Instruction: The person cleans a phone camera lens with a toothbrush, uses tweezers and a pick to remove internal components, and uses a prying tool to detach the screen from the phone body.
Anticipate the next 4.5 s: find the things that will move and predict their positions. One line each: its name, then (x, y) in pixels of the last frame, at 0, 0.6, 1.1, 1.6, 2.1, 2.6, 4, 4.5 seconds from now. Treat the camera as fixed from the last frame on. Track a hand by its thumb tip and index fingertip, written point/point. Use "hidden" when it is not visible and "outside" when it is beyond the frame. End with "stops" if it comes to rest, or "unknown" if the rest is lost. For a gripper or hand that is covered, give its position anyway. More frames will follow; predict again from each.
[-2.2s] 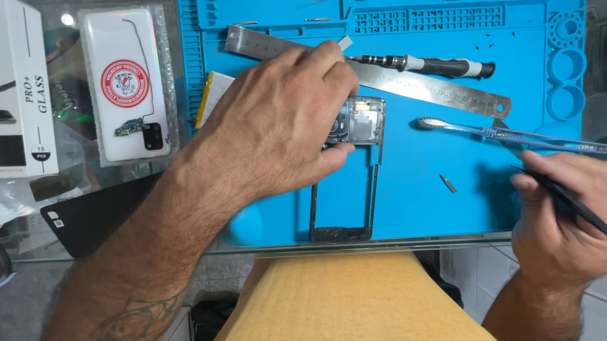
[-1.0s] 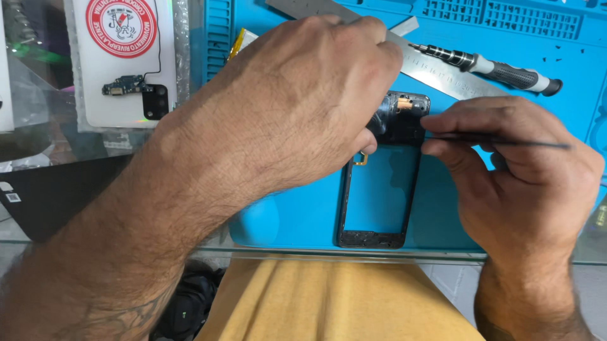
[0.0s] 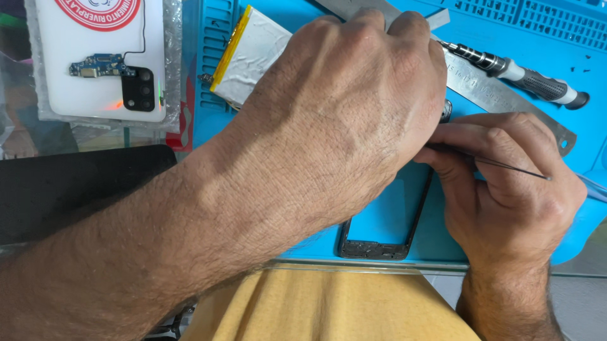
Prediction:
black tweezers: (486, 160) (489, 124) (486, 116) (536, 174) (498, 139) (487, 139) (501, 141) (489, 165)
left hand: (385, 94)/(400, 90) (379, 89)/(398, 109) (376, 82)/(389, 109) (378, 91)/(388, 107) (377, 84)/(388, 100) (361, 77)/(373, 107) (387, 90)/(400, 114) (385, 80)/(394, 120)
right hand: (413, 140)/(433, 138) (430, 126)/(440, 127) (436, 129)/(448, 143) (450, 159)/(478, 149) (429, 129)/(436, 135) (424, 130)/(437, 147) (427, 140)/(438, 138) (415, 137)/(432, 144)

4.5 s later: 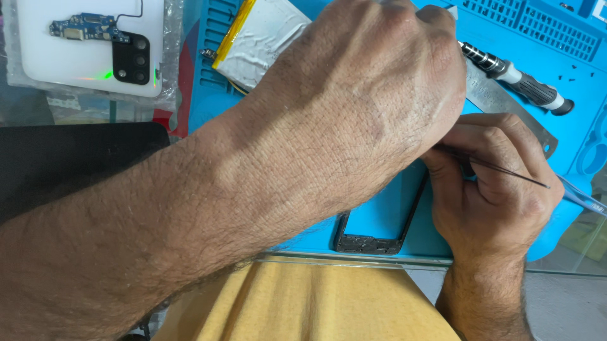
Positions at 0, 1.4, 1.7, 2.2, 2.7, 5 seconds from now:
black phone mid-frame: (393, 180) (390, 184) (390, 187) (391, 186) (391, 187) outside
black tweezers: (488, 164) (502, 121) (500, 122) (505, 147) (494, 157) hidden
left hand: (396, 74)/(401, 115) (401, 73)/(405, 118) (405, 74)/(405, 121) (404, 77)/(408, 117) (407, 80)/(420, 112) outside
right hand: (418, 133)/(434, 141) (444, 127)/(452, 129) (441, 130)/(450, 128) (433, 132)/(449, 134) (434, 131)/(452, 147) unknown

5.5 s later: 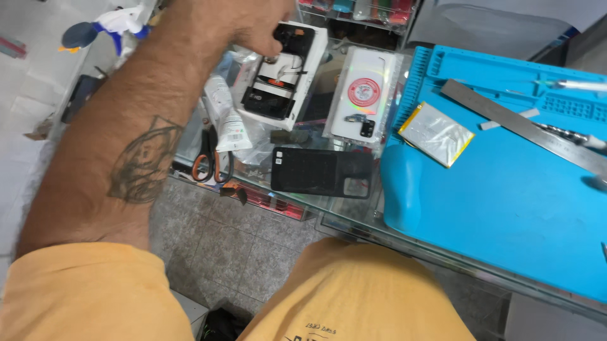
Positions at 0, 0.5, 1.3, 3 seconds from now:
steel ruler: (526, 130) (526, 130) (526, 124) (330, 74)
left hand: (275, 54)/(278, 30) (273, 225)/(250, 218) (369, 306)/(360, 309) (302, 167)/(292, 157)

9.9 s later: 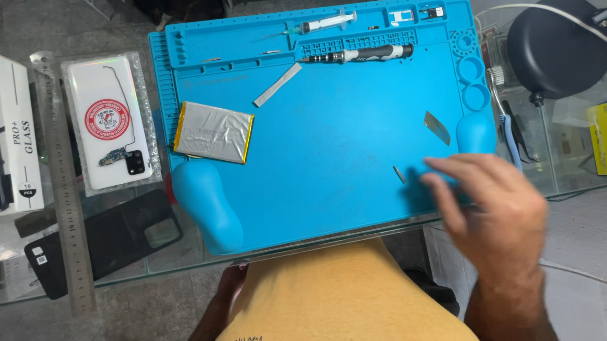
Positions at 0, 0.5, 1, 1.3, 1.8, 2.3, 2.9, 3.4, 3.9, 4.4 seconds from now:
syringe with bent needle: (325, 23) (325, 23) (325, 23) (325, 23) (329, 27) (329, 26) (329, 26) (335, 28) outside hidden
left hand: (250, 265)/(253, 270) (257, 270)/(258, 273) (263, 273)/(265, 275) (259, 289)/(261, 289) (258, 253)/(257, 258) (254, 277)/(254, 278) (261, 258)/(262, 258) (256, 270)/(256, 272) (259, 257)/(260, 263) (253, 264)/(253, 265)
right hand: (433, 177)/(440, 159) (404, 170)/(413, 168) (208, 39)/(217, 29) (308, 3)/outside (349, 30)/(340, 15) (447, 156)/(441, 143) (364, 17)/outside (358, 35)/(356, 16) (381, 11)/(384, 12) unknown

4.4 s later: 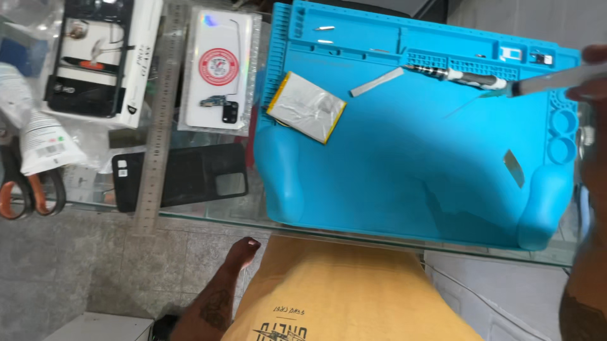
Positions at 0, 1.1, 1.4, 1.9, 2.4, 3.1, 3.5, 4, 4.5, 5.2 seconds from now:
clear blue toothbrush: (581, 190) (581, 190) (581, 190) (581, 190) outside (479, 150) (460, 173) (443, 152) (399, 188) (398, 179)
syringe with bent needle: hidden (451, 31) (432, 43) stops
left hand: (262, 248)/(261, 250) (267, 244)/(265, 245) (267, 250)/(266, 250) (268, 244)/(266, 253) (321, 265)/(323, 257) (360, 192)/(363, 182) (345, 203)/(352, 184) (332, 202)/(349, 186) (327, 202)/(346, 188) (327, 202)/(345, 194)

